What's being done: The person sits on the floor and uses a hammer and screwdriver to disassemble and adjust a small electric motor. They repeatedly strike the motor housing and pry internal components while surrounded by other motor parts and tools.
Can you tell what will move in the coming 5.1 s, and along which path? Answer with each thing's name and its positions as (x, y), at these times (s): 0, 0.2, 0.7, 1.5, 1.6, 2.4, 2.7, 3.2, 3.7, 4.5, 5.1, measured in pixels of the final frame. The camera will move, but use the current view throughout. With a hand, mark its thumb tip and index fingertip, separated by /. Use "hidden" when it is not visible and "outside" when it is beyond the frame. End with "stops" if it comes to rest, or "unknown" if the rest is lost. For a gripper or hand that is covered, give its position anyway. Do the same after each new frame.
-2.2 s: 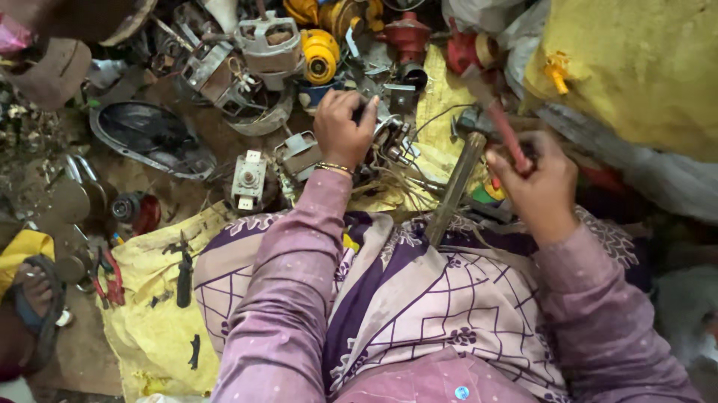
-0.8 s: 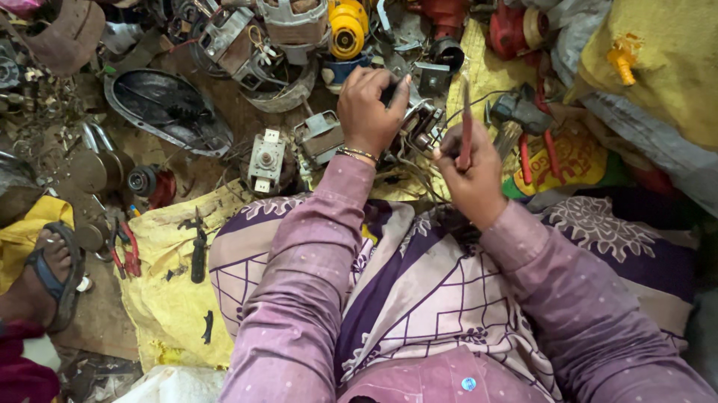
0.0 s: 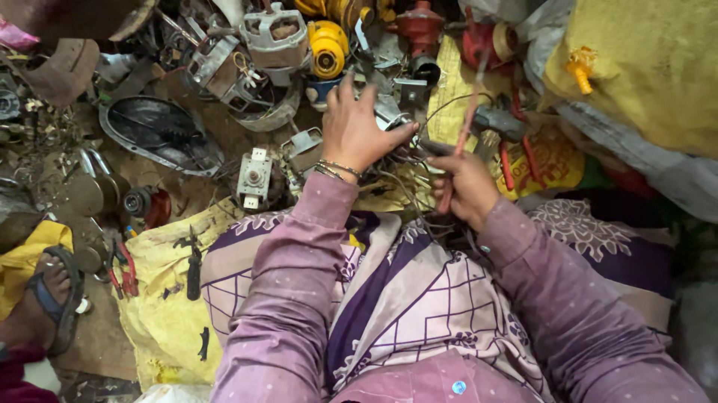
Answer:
long red screwdriver: (464, 134) (455, 126) (480, 111) (478, 99) (525, 97) (473, 177) (471, 180) (472, 180) (471, 180) (469, 176) (459, 172)
silver electric motor with copper windings: (386, 121) (386, 116) (379, 96) (385, 118) (389, 119) stops
left hand: (415, 125)/(374, 82) (412, 127)/(374, 90) (394, 116)/(363, 70) (383, 89)/(372, 90) (385, 89)/(373, 88) (395, 76)/(377, 78) (397, 79)/(377, 91) (393, 80)/(374, 96) (393, 80)/(373, 97) (391, 80)/(376, 95) (384, 75)/(371, 91)
right hand: (430, 158)/(436, 156) (425, 161)/(431, 163) (436, 157)/(427, 138) (469, 154)/(481, 109) (515, 181)/(532, 117) (515, 208)/(497, 190) (519, 209)/(494, 195) (522, 210)/(497, 196) (519, 206)/(497, 195) (506, 205)/(493, 186) (503, 208)/(496, 179)

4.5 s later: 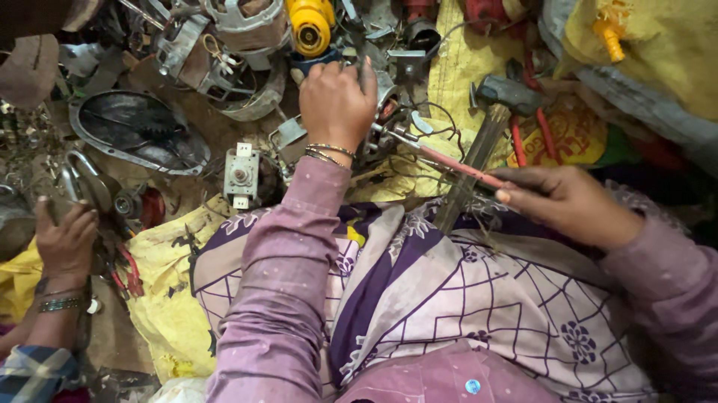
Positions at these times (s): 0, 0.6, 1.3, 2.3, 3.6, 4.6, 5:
long red screwdriver: (458, 166) (445, 164) (461, 167) (501, 157) (554, 113) (526, 120) (524, 122)
silver electric motor with copper windings: (378, 106) (375, 106) (373, 105) (370, 112) (351, 98) (373, 98) (378, 100)
left hand: (367, 63)/(354, 80) (359, 58)/(347, 75) (361, 59)/(347, 72) (370, 70)/(368, 58) (382, 127)/(391, 107) (374, 112)/(384, 92) (372, 150)/(384, 105)
right hand: (498, 198)/(486, 175) (494, 203)/(485, 171) (528, 189)/(529, 164) (560, 192)/(558, 169) (588, 152)/(586, 139) (582, 148)/(575, 145) (579, 152)/(573, 149)

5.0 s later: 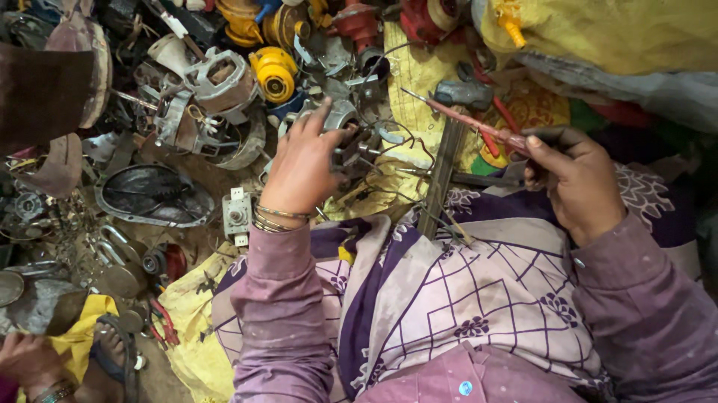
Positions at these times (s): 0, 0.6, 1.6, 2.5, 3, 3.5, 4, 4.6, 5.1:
silver electric motor with copper windings: (337, 134) (335, 137) (320, 140) (321, 137) (323, 136) (322, 134) (321, 134) (314, 138) (314, 139)
left hand: (342, 180)/(343, 137) (339, 178)/(340, 144) (342, 179)/(344, 124) (361, 145)/(351, 98) (357, 170)/(339, 84) (349, 153)/(349, 122) (354, 162)/(351, 139) (369, 187)/(374, 129) (365, 182)/(369, 139)

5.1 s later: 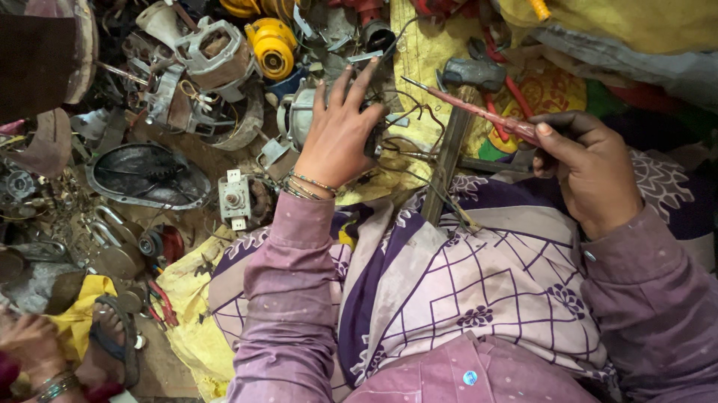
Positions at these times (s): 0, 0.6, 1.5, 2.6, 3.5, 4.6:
long red screwdriver: (480, 112) (481, 112) (478, 112) (487, 108) (448, 132) (448, 132)
dark motor terminal plate: hidden hidden hidden hidden (425, 133) (335, 135)
left hand: (372, 162)/(378, 116) (374, 158)/(378, 119) (384, 165)/(400, 127) (432, 147)/(426, 138) (405, 151)/(404, 109) (305, 122)/(322, 113)
right hand: (544, 127)/(535, 123) (544, 128)/(535, 123) (544, 128)/(533, 125) (550, 125)/(542, 120) (500, 135)/(497, 130) (509, 79)/(525, 82)

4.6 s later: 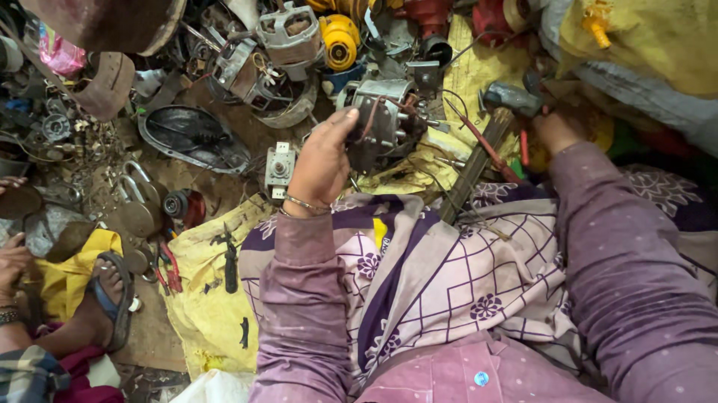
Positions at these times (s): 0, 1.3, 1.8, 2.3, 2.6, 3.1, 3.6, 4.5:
dark motor terminal plate: (378, 132) (387, 180) (323, 129) (342, 121) (366, 130) (379, 138) (335, 136) (363, 145)
large red-handled cutting pliers: (536, 112) (464, 168) (587, 83) (417, 204) (406, 214) (409, 212) (429, 203) (413, 192)
left hand: (352, 114)/(368, 109) (395, 207)/(397, 173) (325, 110)/(321, 90) (356, 124)/(347, 85) (390, 140)/(372, 92) (408, 154)/(390, 101) (326, 120)/(350, 84) (375, 133)/(380, 142)
right hand: (535, 110)/(550, 115) (454, 210)/(425, 196) (548, 108)/(533, 101) (420, 246)/(393, 228) (412, 258)/(391, 252) (409, 252)/(397, 253) (412, 215)/(421, 238) (414, 208)/(391, 218)

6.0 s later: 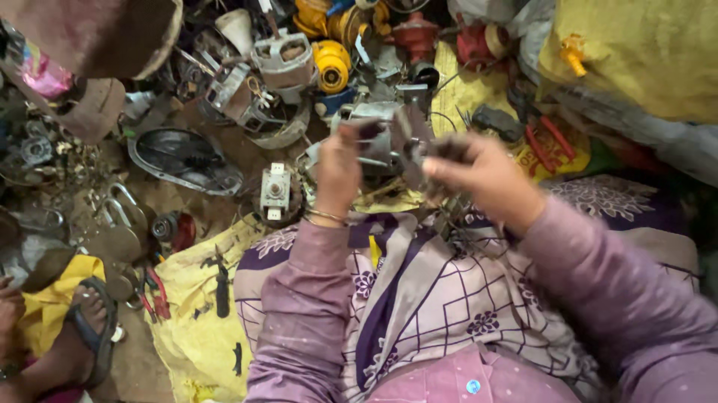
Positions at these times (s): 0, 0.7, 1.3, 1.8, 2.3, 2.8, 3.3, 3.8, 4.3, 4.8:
long red screwdriver: (484, 151) (484, 151) (484, 151) (484, 151) (477, 155) (489, 102) (502, 106) (518, 112) (456, 155) (447, 153)
left hand: (350, 126)/(372, 133) (317, 112)/(341, 121) (354, 134)/(340, 121) (395, 175)/(360, 112) (382, 184)/(368, 106) (339, 109)/(334, 105) (367, 111)/(351, 107) (361, 106)/(344, 102) (356, 109)/(345, 101) (356, 109)/(344, 101)
right hand: (429, 165)/(420, 155) (487, 140)/(478, 147) (433, 180)/(444, 182) (511, 135)/(528, 129) (482, 181)/(512, 166) (506, 144)/(504, 127) (603, 129)/(596, 122) (512, 178)/(508, 145) (484, 194)/(466, 178) (484, 196)/(475, 175)

